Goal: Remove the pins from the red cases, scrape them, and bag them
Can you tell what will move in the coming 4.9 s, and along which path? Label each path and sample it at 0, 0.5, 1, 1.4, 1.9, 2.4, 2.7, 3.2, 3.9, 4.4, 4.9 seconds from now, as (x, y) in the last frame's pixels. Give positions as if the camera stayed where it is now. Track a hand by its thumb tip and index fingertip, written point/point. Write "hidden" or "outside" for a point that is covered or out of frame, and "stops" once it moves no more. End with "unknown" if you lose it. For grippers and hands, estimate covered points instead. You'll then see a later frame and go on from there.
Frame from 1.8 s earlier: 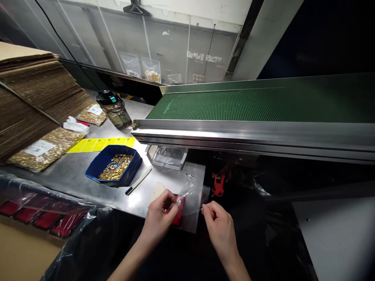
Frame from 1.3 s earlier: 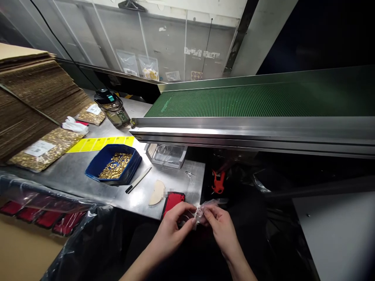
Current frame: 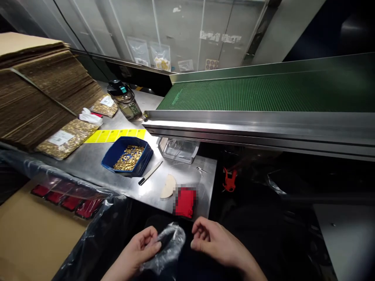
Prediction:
clear plastic bag: (166, 248) (166, 225) (195, 217) (211, 217) (208, 213) (213, 229) (204, 239) (195, 241) (198, 256) (194, 244) (190, 248)
red case with black trim: (185, 202) (189, 203) (202, 235) (219, 231) (224, 230) (221, 239) (215, 246) (196, 250) (192, 261) (194, 244) (192, 249)
left hand: (162, 240)/(153, 245) (159, 217)/(156, 231) (189, 208)/(185, 222) (202, 217)/(207, 219) (214, 227)/(221, 227) (221, 267)/(240, 258) (208, 262)/(212, 220) (186, 233)/(201, 227) (188, 247)/(204, 251) (189, 229)/(205, 225) (197, 235)/(204, 231)
right hand: (189, 243)/(190, 235) (195, 210)/(193, 207) (213, 254)/(209, 252) (219, 241)/(218, 240) (217, 236)/(211, 226) (221, 240)/(215, 236) (213, 271)/(205, 258) (215, 231)/(215, 235) (207, 221)/(205, 225) (211, 247)/(213, 243) (199, 227)/(205, 231)

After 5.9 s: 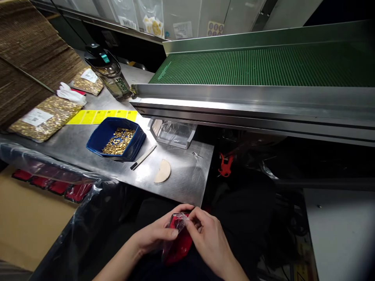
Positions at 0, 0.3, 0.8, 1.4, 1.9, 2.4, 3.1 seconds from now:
clear plastic bag: (177, 236) (178, 231) (184, 236) (186, 235) (180, 233) (201, 228) (193, 222)
red case with black trim: (178, 240) (178, 232) (184, 239) (186, 236) (180, 233) (201, 228) (193, 222)
left hand: (177, 236)/(192, 211) (185, 265)/(185, 206) (190, 258)/(186, 224) (186, 259)/(186, 211) (182, 231)/(187, 212) (181, 207)/(187, 216) (182, 233)/(191, 191)
right hand: (188, 220)/(189, 227) (185, 226)/(187, 234) (189, 249)/(193, 250) (186, 254)/(188, 257) (184, 256)/(181, 264) (201, 208)/(200, 213) (191, 235)/(189, 240)

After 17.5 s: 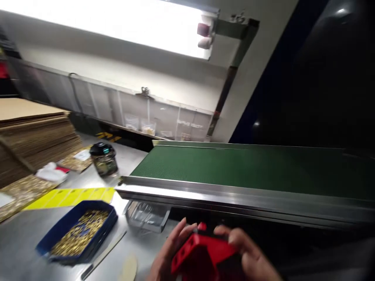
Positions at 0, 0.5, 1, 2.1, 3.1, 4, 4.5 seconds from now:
red case with black trim: (205, 258) outside outside outside outside outside outside
left hand: (168, 265)/(183, 232) outside outside outside outside outside outside

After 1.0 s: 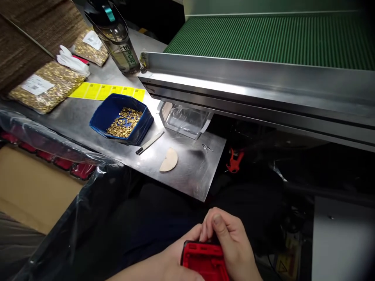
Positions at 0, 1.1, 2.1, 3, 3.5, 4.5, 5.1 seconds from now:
red case with black trim: (204, 263) (207, 269) (208, 268) (210, 264) (206, 258) (210, 259) (212, 261)
small metal clippers: (206, 148) (206, 148) (206, 148) (206, 148) (205, 150) (211, 240) (221, 233)
left hand: outside/(218, 243) outside/(216, 246) (209, 280)/(210, 248) (204, 277)/(221, 235) outside/(217, 231) outside/(234, 261) outside/(232, 256)
right hand: (210, 214)/(206, 244) (221, 216)/(215, 243) (249, 227)/(238, 249) (221, 215)/(218, 207) (207, 152)/(208, 149) (215, 248)/(211, 243) (222, 241)/(220, 239)

